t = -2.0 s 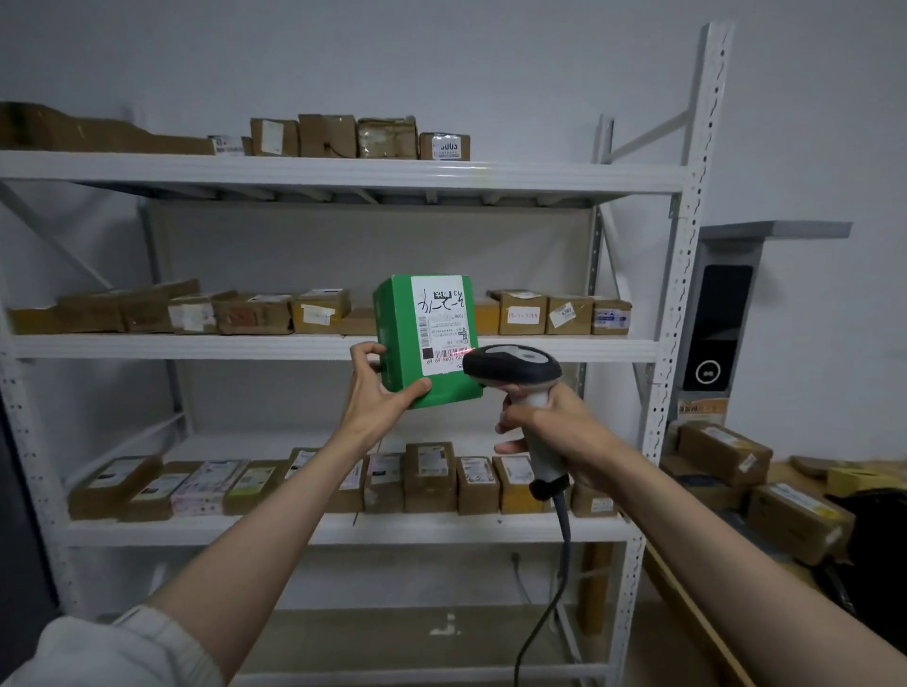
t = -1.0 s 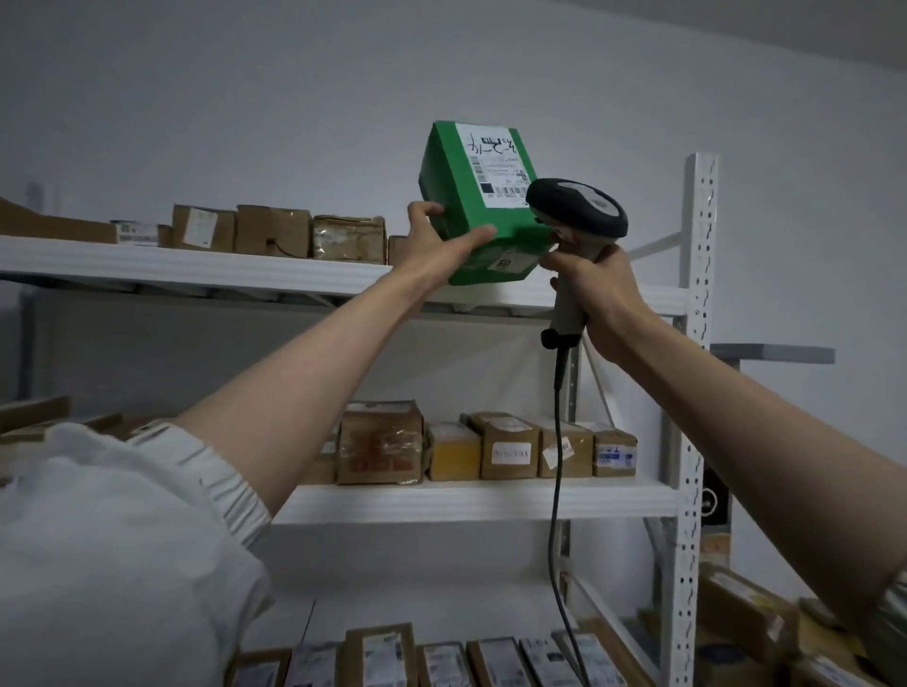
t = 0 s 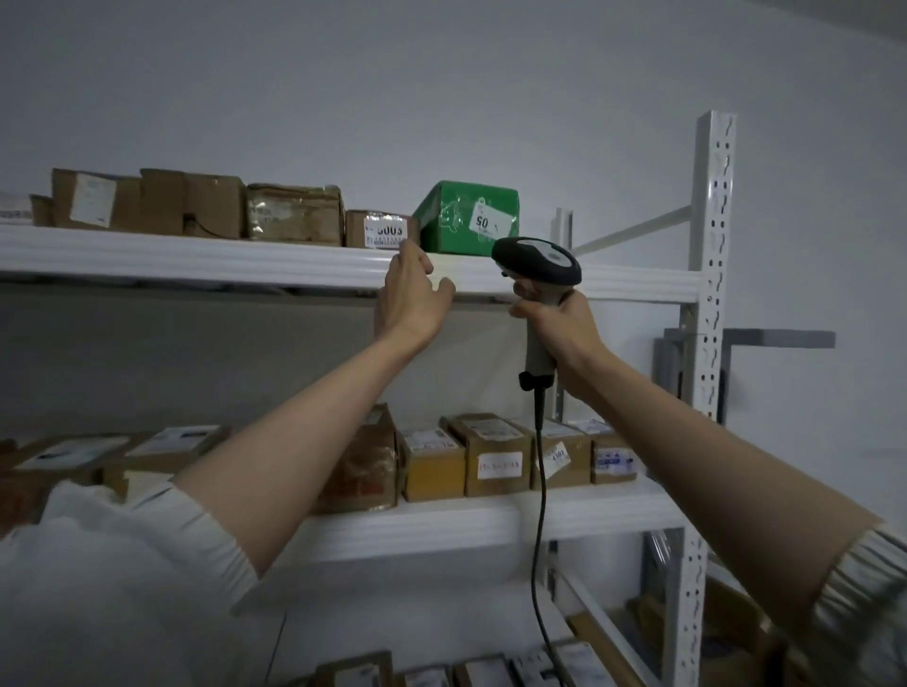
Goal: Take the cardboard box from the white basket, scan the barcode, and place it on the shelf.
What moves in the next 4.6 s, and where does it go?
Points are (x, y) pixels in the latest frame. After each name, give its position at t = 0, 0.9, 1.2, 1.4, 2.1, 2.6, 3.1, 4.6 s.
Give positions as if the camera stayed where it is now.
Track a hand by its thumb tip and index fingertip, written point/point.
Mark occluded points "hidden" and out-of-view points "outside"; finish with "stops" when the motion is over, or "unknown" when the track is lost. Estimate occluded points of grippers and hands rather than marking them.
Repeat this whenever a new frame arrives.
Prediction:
handheld barcode scanner: (540, 286) outside outside hidden hidden hidden hidden hidden
left hand: (443, 280)/(427, 270) outside outside outside unknown
right hand: (514, 312)/(513, 290) outside outside unknown

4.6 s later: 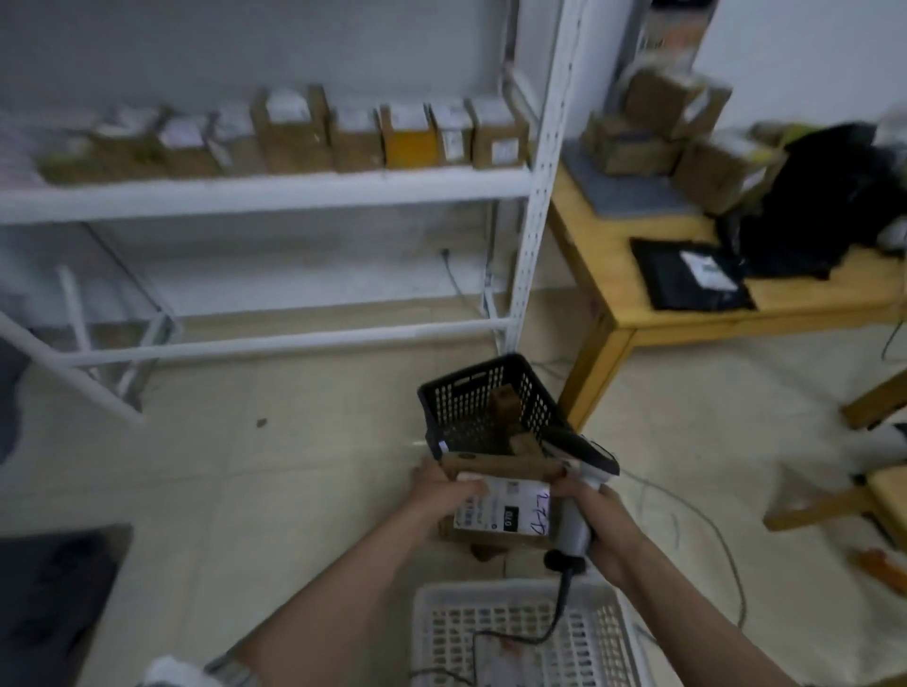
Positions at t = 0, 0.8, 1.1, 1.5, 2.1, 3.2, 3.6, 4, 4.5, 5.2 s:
handheld barcode scanner: (578, 482) outside outside outside outside outside outside outside outside outside
flat taped cardboard box with blue writing: (500, 501) outside outside outside outside outside hidden hidden outside outside
left hand: (485, 489)/(457, 475) (12, 99)/outside outside outside outside outside outside outside outside outside
right hand: (552, 494)/(550, 483) outside outside outside outside outside outside outside outside outside

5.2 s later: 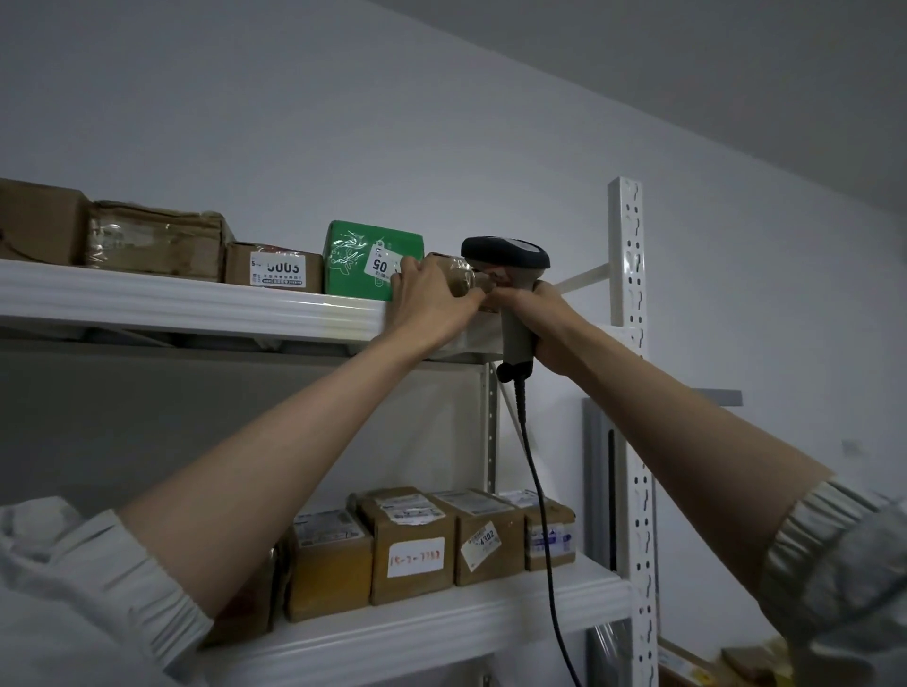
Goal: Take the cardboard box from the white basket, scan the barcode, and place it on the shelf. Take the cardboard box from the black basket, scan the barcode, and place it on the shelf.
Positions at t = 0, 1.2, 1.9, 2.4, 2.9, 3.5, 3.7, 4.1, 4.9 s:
handheld barcode scanner: (510, 279) outside outside outside outside outside outside outside outside
narrow cardboard box marked 4-3-5: hidden outside outside outside outside outside outside outside (282, 677)
left hand: (480, 287)/(445, 270) outside outside outside outside outside outside outside outside/(185, 681)
right hand: (480, 303)/(477, 295) outside outside outside outside outside outside outside outside/(356, 673)

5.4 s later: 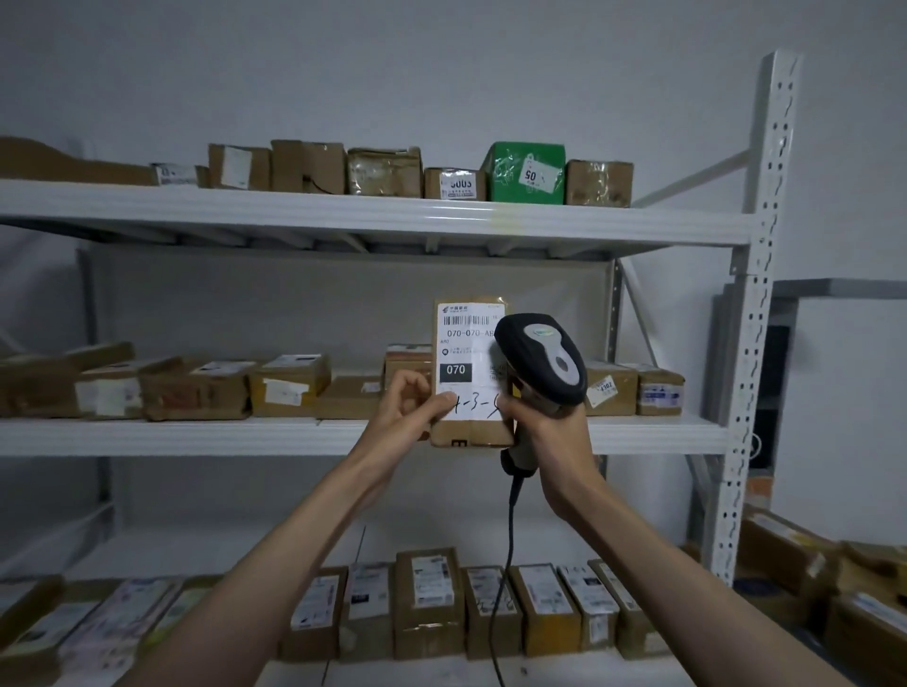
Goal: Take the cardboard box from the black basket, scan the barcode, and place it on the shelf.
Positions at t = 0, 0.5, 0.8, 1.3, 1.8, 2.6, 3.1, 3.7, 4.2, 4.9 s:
handheld barcode scanner: (537, 375) (526, 367) (515, 368) (533, 368) (679, 288) (772, 150) (750, 145) (704, 168) (671, 178) (704, 245)
narrow cardboard box marked 4-3-5: (472, 371) (442, 345) (439, 336) (443, 336) (574, 255) (700, 137) (695, 154) (670, 183) (648, 187) (660, 195)
left hand: (450, 395)/(430, 396) (446, 378)/(412, 365) (445, 369)/(412, 353) (443, 368)/(410, 353) (565, 285)/(527, 268) (706, 189)/(661, 141) (697, 184)/(667, 139) (654, 193)/(657, 143) (631, 203)/(625, 169) (658, 237)/(648, 215)
right hand: (498, 405)/(510, 369) (502, 406)/(503, 375) (494, 409)/(490, 377) (509, 410)/(503, 387) (638, 319)/(646, 297) (735, 177)/(741, 156) (722, 167)/(733, 154) (679, 191)/(685, 181) (655, 203)/(655, 193) (682, 261)/(686, 253)

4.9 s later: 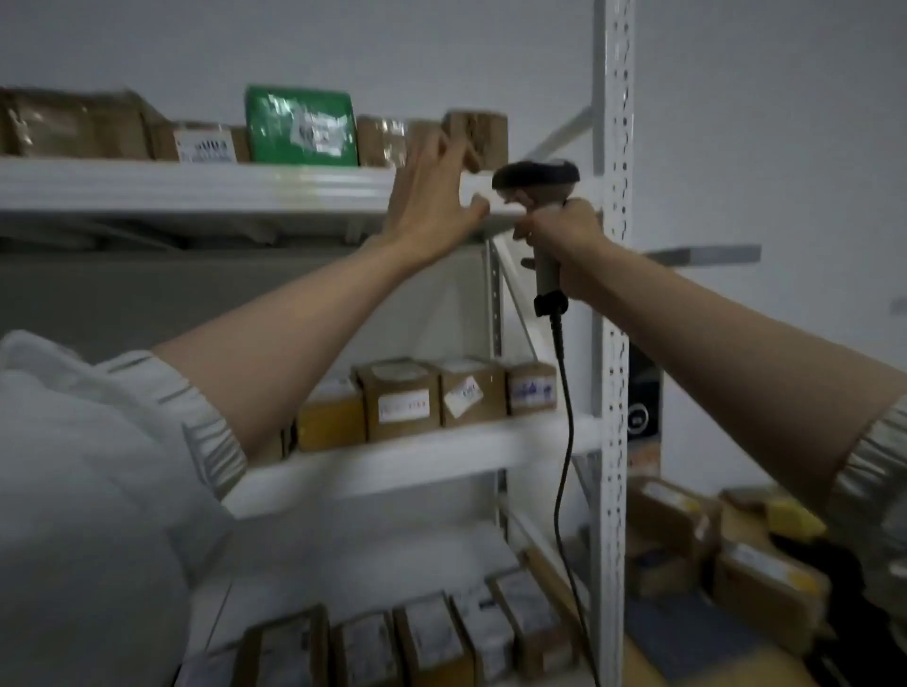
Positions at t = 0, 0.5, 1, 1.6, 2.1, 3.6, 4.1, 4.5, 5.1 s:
handheld barcode scanner: (541, 205) (690, 583) outside outside outside outside (534, 654) (528, 518) (536, 428)
cardboard box with 15H label: hidden outside outside outside outside outside (412, 655) (429, 566) (416, 402)
left hand: (484, 197)/(471, 169) (565, 572)/(568, 570) outside outside outside outside (372, 656)/(381, 669) (424, 602)/(405, 549) (436, 420)/(367, 395)
right hand: (518, 227)/(525, 217) (665, 602)/(665, 598) outside outside outside outside outside/(503, 666) (491, 563)/(494, 523) (509, 472)/(499, 437)

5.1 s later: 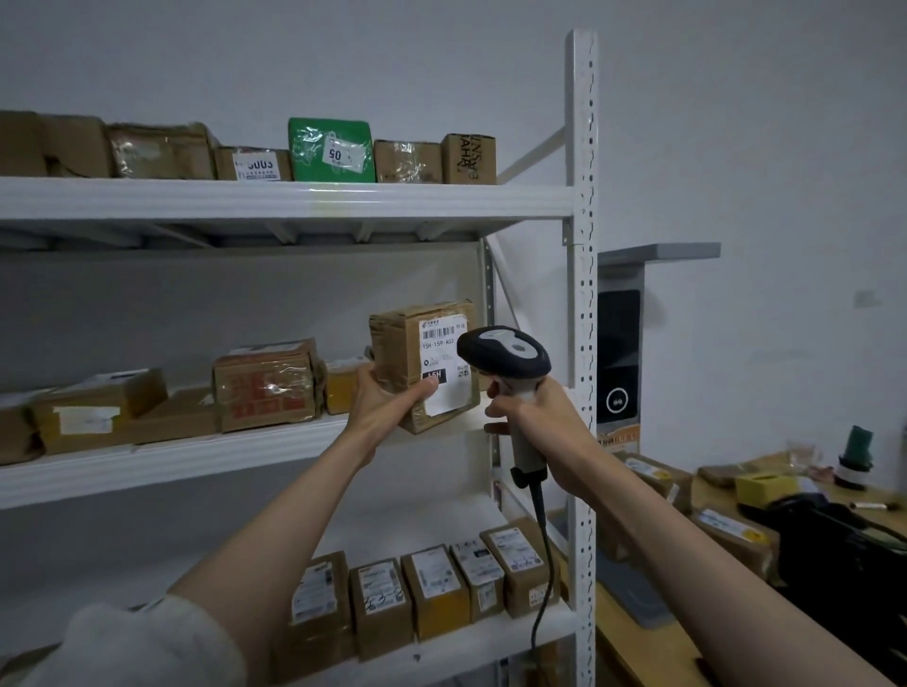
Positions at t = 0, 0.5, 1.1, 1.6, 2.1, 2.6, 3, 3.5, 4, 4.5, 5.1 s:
handheld barcode scanner: (510, 375) (514, 369) (554, 278) (611, 174) (619, 128) (592, 139) (570, 153) (561, 171) (573, 319) (630, 520) (706, 683)
cardboard box with 15H label: (425, 364) (424, 347) (477, 263) (540, 136) (563, 122) (545, 150) (535, 151) (533, 154) (531, 193) hidden hidden
left hand: (440, 378)/(386, 364) (435, 363)/(384, 348) (467, 275)/(412, 272) (544, 144)/(491, 158) (546, 163)/(522, 138) (533, 169)/(508, 163) (523, 173)/(499, 160) (515, 186)/(502, 174) (515, 341)/(507, 339) (585, 512)/(574, 511) (647, 677)/(639, 677)
right hand: (491, 406)/(485, 383) (487, 400)/(481, 377) (527, 310)/(533, 289) (572, 189)/(590, 179) (590, 148)/(605, 134) (569, 157)/(579, 151) (552, 171)/(560, 167) (544, 191)/(551, 184) (556, 336)/(557, 329) (614, 525)/(615, 527) outside

